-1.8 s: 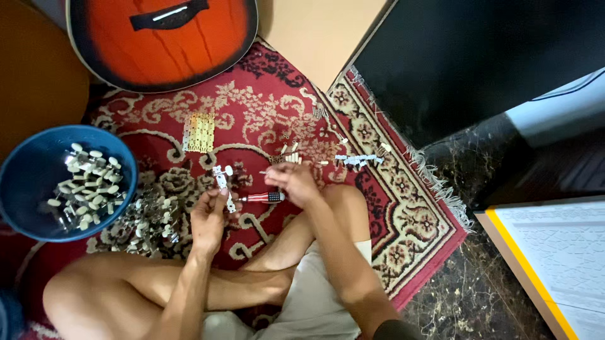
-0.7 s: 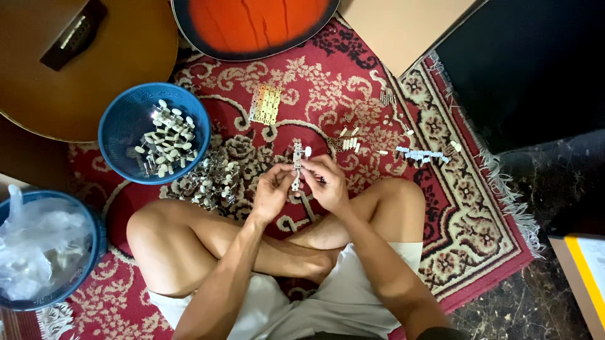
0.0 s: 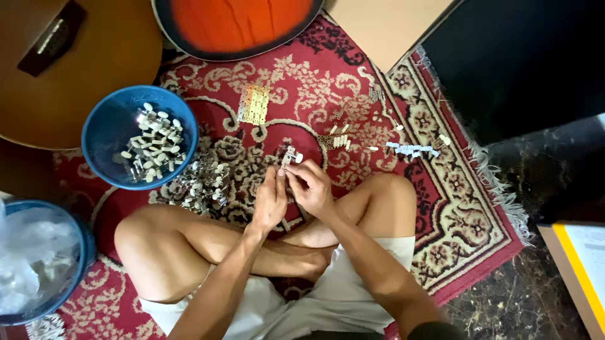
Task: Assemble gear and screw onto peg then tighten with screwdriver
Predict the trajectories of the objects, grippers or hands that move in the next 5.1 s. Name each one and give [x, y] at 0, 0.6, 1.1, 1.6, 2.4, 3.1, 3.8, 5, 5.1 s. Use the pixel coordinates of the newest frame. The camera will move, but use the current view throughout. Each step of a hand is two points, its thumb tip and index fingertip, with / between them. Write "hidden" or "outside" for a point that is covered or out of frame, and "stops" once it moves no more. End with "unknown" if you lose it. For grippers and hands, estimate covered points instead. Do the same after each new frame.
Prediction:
tuning key with white knob: hidden [285, 170] [295, 176] [298, 177] [297, 176] [296, 174] [295, 172] [286, 165] [287, 164]
left hand: [283, 173]/[289, 172] [276, 172]/[284, 173] [287, 175]/[293, 180] [286, 174]/[291, 183] [288, 175]/[293, 184] [286, 172]/[293, 185] [287, 171]/[295, 182] [275, 170]/[278, 167] [276, 168]/[279, 166]
right hand: [288, 172]/[284, 167] [292, 168]/[290, 177] [295, 172]/[294, 187] [296, 172]/[295, 188] [296, 174]/[296, 183] [293, 178]/[294, 181] [292, 176]/[294, 177] [360, 117]/[360, 109] [369, 117]/[372, 104]

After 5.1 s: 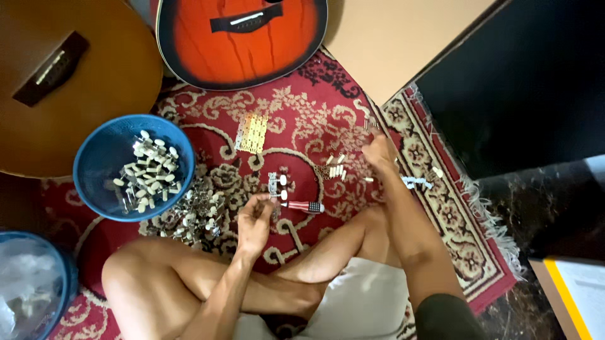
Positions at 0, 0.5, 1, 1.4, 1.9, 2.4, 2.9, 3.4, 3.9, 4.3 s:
metal tuner mounting plate: [274, 193] [280, 185] [279, 186] [276, 187] [279, 187] [282, 195] [289, 199] stops
tuning key with white knob: [284, 195] [290, 188] [289, 187] [287, 187] [289, 187] [293, 194] [299, 199] [302, 205] [299, 202] [299, 202]
left hand: [273, 199]/[276, 196] [280, 194]/[284, 192] [281, 192]/[282, 191] [278, 192]/[279, 193] [281, 194]/[281, 193] [283, 201]/[284, 198] [287, 208]/[288, 204] [292, 215]/[291, 210] [289, 213]/[286, 205] [288, 210]/[285, 206]
right hand: [365, 147]/[368, 135] [356, 145]/[357, 138] [360, 138]/[361, 136] [351, 150]/[353, 143] [351, 142]/[349, 132] [303, 196]/[302, 190] [298, 200]/[298, 200] [295, 206]/[292, 202] stops

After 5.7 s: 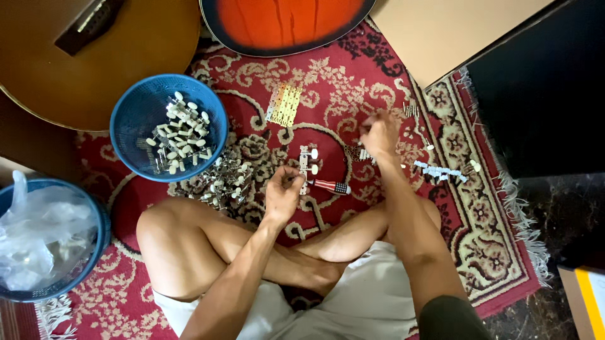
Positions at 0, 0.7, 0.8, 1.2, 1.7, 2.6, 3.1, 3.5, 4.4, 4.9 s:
metal tuner mounting plate: [303, 170] [285, 166] [286, 166] [289, 166] [299, 169] [307, 175] [306, 177] [307, 179] [291, 167] [300, 168]
tuning key with white knob: [315, 169] [295, 162] [297, 163] [300, 164] [309, 167] [318, 170] [316, 172] [311, 169] [300, 162] [310, 165]
small brass gear: hidden hidden hidden [316, 166] [312, 176] [308, 177] [306, 179] [308, 182] [292, 168] [300, 170]
left hand: [302, 177]/[301, 177] [284, 172]/[282, 173] [286, 173]/[283, 173] [288, 172]/[285, 172] [300, 178]/[298, 176] [307, 183]/[306, 180] [306, 185]/[306, 182] [304, 188]/[303, 185] [292, 177]/[291, 176] [299, 176]/[299, 176]
right hand: [361, 130]/[363, 127] [320, 171]/[320, 165] [318, 171]/[320, 165] [317, 170]/[319, 164] [314, 181]/[316, 175] [314, 178]/[311, 178] [314, 182]/[309, 183] [317, 185]/[311, 186] [324, 169]/[324, 166] [319, 168]/[321, 166]

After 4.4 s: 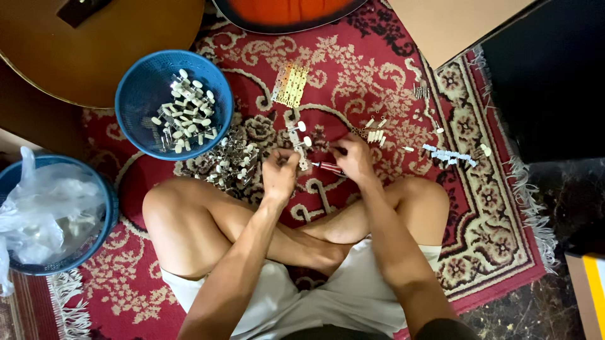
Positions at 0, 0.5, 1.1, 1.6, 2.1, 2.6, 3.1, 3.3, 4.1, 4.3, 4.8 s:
metal tuner mounting plate: [298, 147] [307, 148] [308, 151] [309, 151] [314, 151] [311, 152] [311, 151] [311, 151] [310, 149] [310, 151] [314, 154]
stars-and-stripes screwdriver: [331, 167] [331, 167] [331, 167] [331, 167] hidden hidden hidden hidden [333, 164] [342, 151] [342, 141]
tuning key with white knob: [307, 142] [317, 145] [319, 148] [320, 148] [321, 148] [323, 147] [322, 147] [322, 147] [321, 146] [321, 148] hidden
small brass gear: [299, 148] [306, 150] [308, 153] [309, 152] hidden hidden hidden hidden [310, 151] [310, 153] [314, 155]
tiny screw: hidden hidden hidden [334, 141] [317, 152] [312, 154] hidden hidden hidden hidden hidden
left hand: [299, 157]/[298, 157] [306, 156]/[305, 156] [308, 160]/[307, 158] [309, 161]/[308, 159] stops
right hand: [331, 151]/[330, 148] [325, 151]/[328, 149] [329, 151]/[332, 149] [336, 144]/[335, 140] [321, 156]/[318, 150] [318, 157]/[314, 153] [322, 158]/[314, 156] [323, 158]/[314, 158] [343, 176]/[342, 160] [343, 161]/[346, 145] [342, 150]/[359, 122]

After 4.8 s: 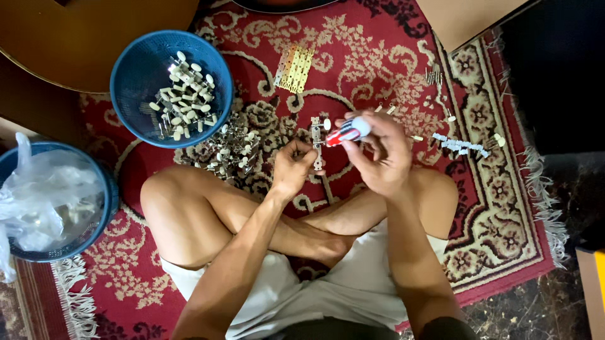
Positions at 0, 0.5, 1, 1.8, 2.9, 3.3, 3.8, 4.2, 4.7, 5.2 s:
stars-and-stripes screwdriver: [346, 132] [338, 134] [337, 134] [328, 144] stops
right hand: [345, 142]/[365, 112] [338, 145]/[353, 118] [338, 144]/[352, 117] [336, 153]/[335, 140] [342, 151]/[332, 143] [341, 150]/[333, 140] [335, 154]/[336, 140] [329, 151]/[336, 138] [336, 158]/[336, 139] [334, 154]/[333, 136]

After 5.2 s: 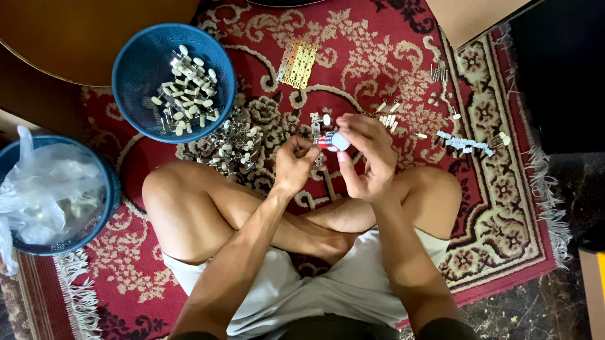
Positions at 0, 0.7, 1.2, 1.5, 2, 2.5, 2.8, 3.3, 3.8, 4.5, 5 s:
metal tuner mounting plate: [317, 140] [305, 131] [307, 130] [307, 131] [307, 131] [311, 133] [313, 133] stops
stars-and-stripes screwdriver: [334, 141] [343, 146] [345, 149] [349, 151] [348, 151] [347, 156] stops
tuning key with white knob: hidden [312, 125] [314, 126] [315, 125] [315, 126] [317, 127] [321, 129] stops
metal peg post: hidden [295, 132] [298, 130] [299, 131] [299, 131] [302, 132] [306, 132] stops
left hand: [319, 147]/[317, 148] [304, 143]/[297, 144] [302, 142]/[298, 145] [303, 141]/[299, 144] [303, 141]/[300, 144] [306, 144]/[301, 145] [311, 143]/[307, 146] stops
right hand: [338, 150]/[337, 132] [347, 156]/[351, 136] [350, 161]/[362, 148] [353, 165]/[363, 145] [357, 161]/[364, 155] [349, 164]/[356, 151] [340, 165]/[346, 152] stops

